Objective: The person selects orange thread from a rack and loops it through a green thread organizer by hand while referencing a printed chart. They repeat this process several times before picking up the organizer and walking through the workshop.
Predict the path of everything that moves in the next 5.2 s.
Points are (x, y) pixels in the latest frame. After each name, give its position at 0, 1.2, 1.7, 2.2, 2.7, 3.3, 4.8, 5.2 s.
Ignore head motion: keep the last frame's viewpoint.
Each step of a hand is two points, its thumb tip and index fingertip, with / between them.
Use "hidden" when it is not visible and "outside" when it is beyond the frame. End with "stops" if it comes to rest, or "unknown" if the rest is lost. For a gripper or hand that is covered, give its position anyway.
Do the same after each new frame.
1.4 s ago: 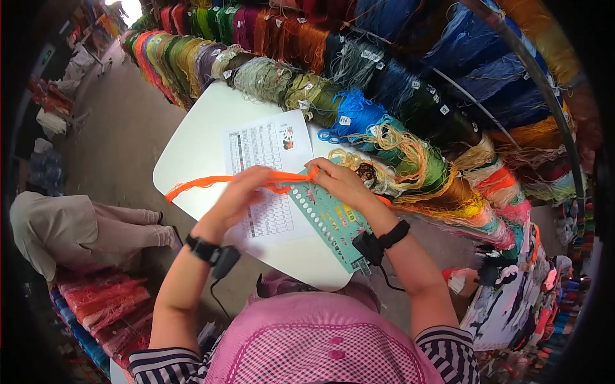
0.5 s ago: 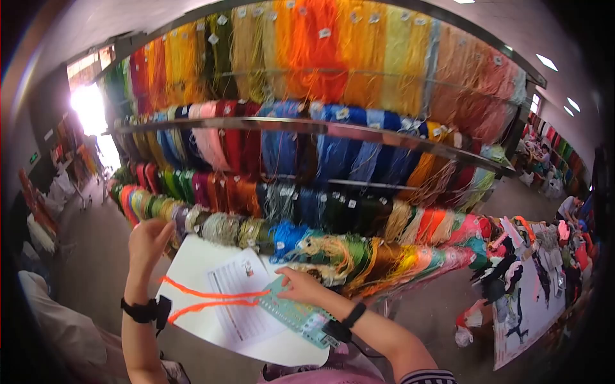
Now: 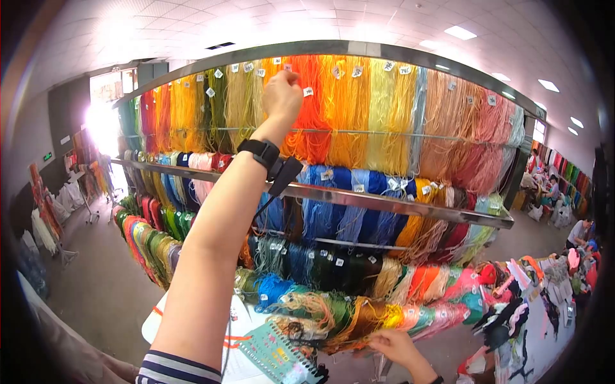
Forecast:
bright orange thread bundle: (296, 101) (310, 186) (310, 167) (310, 167) (309, 166) (310, 166) (344, 157) (379, 226)
left hand: (300, 83)/(300, 75) (315, 234)/(310, 232) (309, 143)/(318, 151) (309, 148)/(314, 151) (306, 148)/(312, 151) (304, 144)/(312, 146) (299, 88)/(292, 84) (297, 91)/(292, 95)
right hand: (372, 346)/(373, 337) (350, 200)/(342, 195) (323, 156)/(315, 159) (322, 158)/(315, 158) (318, 157)/(315, 157) (325, 154)/(322, 155) (349, 161)/(344, 164) (390, 255)/(390, 259)

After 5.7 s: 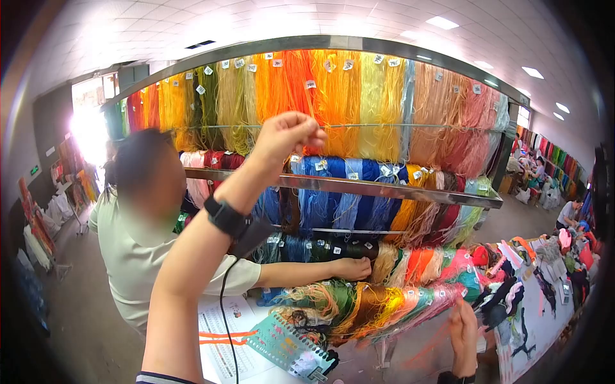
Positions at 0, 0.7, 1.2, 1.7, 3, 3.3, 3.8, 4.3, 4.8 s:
green thread organizer cards: (287, 346) (287, 346) (287, 346) (287, 346) (298, 351) (298, 360) (299, 362) (298, 361) (292, 360)
bright orange thread bundle: (428, 350) (384, 226) (393, 229) (356, 254) (275, 316) (277, 325) (283, 331) (264, 337) (234, 344)
left hand: (313, 121)/(315, 127) (305, 138)/(305, 128) (301, 108)/(295, 112) (369, 310)/(372, 306) (265, 328)/(267, 325) (269, 334)/(269, 326) (268, 331)/(271, 331) (253, 333)/(258, 333) (206, 341)/(205, 352)
right hand: (462, 306)/(458, 301) (396, 184)/(385, 188) (403, 194)/(394, 198) (387, 253)/(378, 257) (272, 318)/(271, 316) (273, 327)/(275, 326) (275, 336)/(277, 326) (274, 339)/(276, 324) (273, 340)/(268, 328)

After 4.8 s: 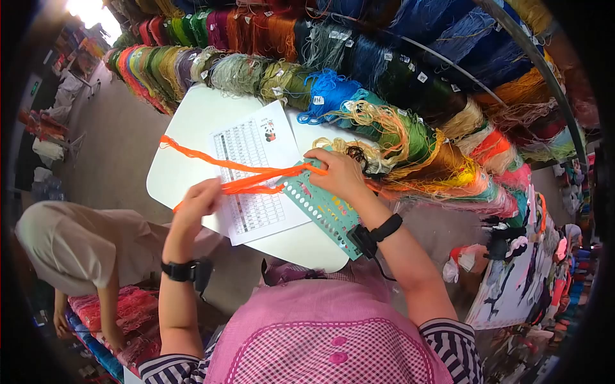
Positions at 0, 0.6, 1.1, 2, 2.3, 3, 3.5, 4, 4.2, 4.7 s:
green thread organizer cards: (325, 206) (328, 201) (335, 216) (411, 129) (306, 176) (312, 170) stops
red-orange thread bundle: (213, 160) (213, 160) (203, 173) (320, 183) (272, 120) (291, 132) hidden hidden hidden hidden
bright orange thread bundle: (258, 179) (231, 159) (219, 164) (349, 151) (283, 115) (298, 127) hidden hidden hidden hidden
left hand: (218, 179)/(215, 197) (197, 189)/(198, 179) (230, 220)/(220, 195) (230, 221)/(233, 203) (232, 220)/(234, 201) unknown
right hand: (314, 177)/(310, 158) (360, 194)/(370, 177) (362, 222)/(362, 201) (442, 187)/(441, 153) (319, 190)/(320, 170) (376, 187)/(378, 162) (443, 216)/(440, 205) (438, 198)/(438, 187) (439, 198)/(439, 187) (442, 181)/(441, 168)

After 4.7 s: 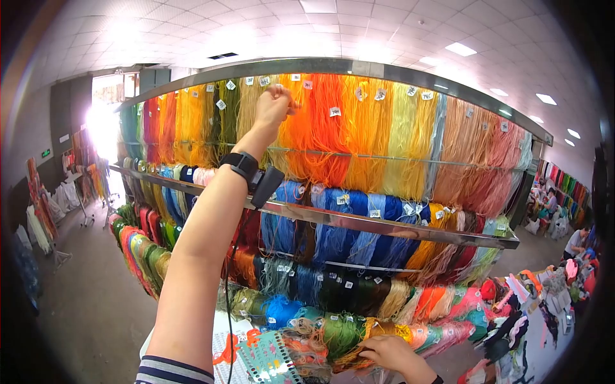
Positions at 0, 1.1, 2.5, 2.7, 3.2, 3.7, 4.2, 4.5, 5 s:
light orange thread bundle: (291, 115) (295, 123) (303, 138) (308, 133) (298, 124) (316, 162) (395, 280) (376, 364) outside
left hand: (292, 96)/(290, 87) (293, 114)/(294, 120) (305, 113)/(298, 109) (308, 108)/(296, 107) (297, 108)/(293, 110) (319, 180)/(317, 183) (367, 348)/(365, 345) (320, 348)/(313, 346) (207, 287)/(205, 293)
right hand: (363, 354)/(363, 346) (366, 359)/(366, 351) outside (458, 382)/outside (440, 362)/(442, 365) (422, 345)/(413, 338) (411, 325)/(403, 333) (450, 373)/(448, 377) outside

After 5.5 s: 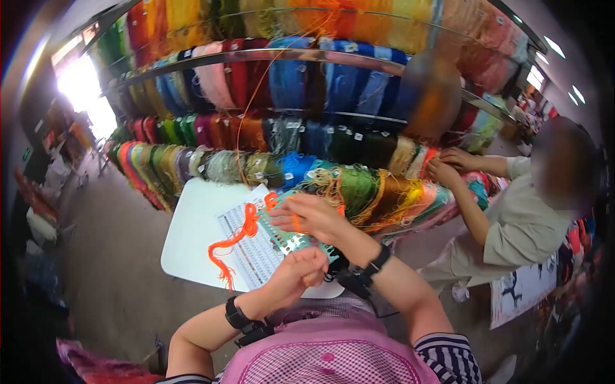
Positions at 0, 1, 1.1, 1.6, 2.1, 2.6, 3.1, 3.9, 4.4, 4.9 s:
light orange thread bundle: (298, 226) (423, 309) (432, 309) (455, 364) (428, 332) (375, 326) (329, 320) (178, 286) (248, 227) (266, 219)
left hand: (319, 254)/(320, 264) (279, 240)/(276, 252) (276, 243)/(275, 254) (384, 335)/(377, 339) (415, 338)/(426, 314) (372, 325)/(381, 318) (203, 306)/(203, 315) (207, 250)/(213, 251) (256, 219)/(258, 226) (259, 223)/(261, 224)
right hand: (290, 199)/(284, 207) (438, 339)/(435, 342) (449, 343)/(444, 347) (456, 343)/(453, 346) (430, 335)/(419, 333) (385, 330)/(378, 326) (407, 277)/(407, 278) (317, 195)/(314, 190) (265, 215)/(267, 212) (268, 225)/(271, 216)

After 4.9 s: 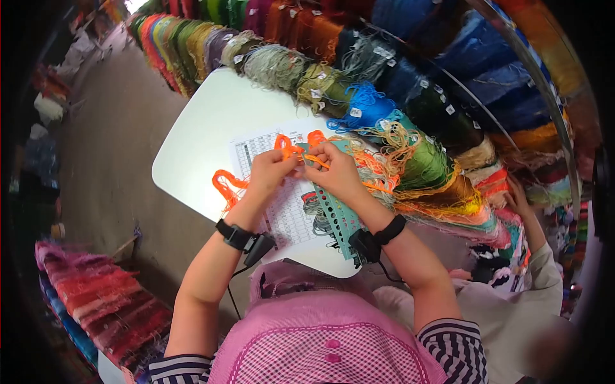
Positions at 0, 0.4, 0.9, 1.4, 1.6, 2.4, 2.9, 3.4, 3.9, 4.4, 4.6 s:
light orange thread bundle: (306, 158) (310, 165) (153, 171) (236, 210) (248, 216) (275, 220) (297, 215) (276, 255) (339, 297) (410, 172) (383, 147)
left hand: (294, 160)/(296, 161) (312, 173)/(313, 170) (128, 167)/(138, 169) (208, 197)/(250, 187) (228, 211)/(256, 200) (256, 214)/(281, 207) (281, 207)/(297, 200) (153, 149)/(150, 157) (83, 141)/(88, 144) (263, 148)/(272, 152) (329, 160)/(324, 170)
right hand: (307, 169)/(313, 157) (309, 178)/(321, 147) (309, 181)/(319, 157) (243, 213)/(243, 211) (263, 227)/(260, 224) (290, 230)/(284, 222) (313, 219)/(305, 210) (453, 225)/(453, 225) (555, 225)/(555, 222) (461, 178)/(460, 175) (364, 166)/(364, 163)

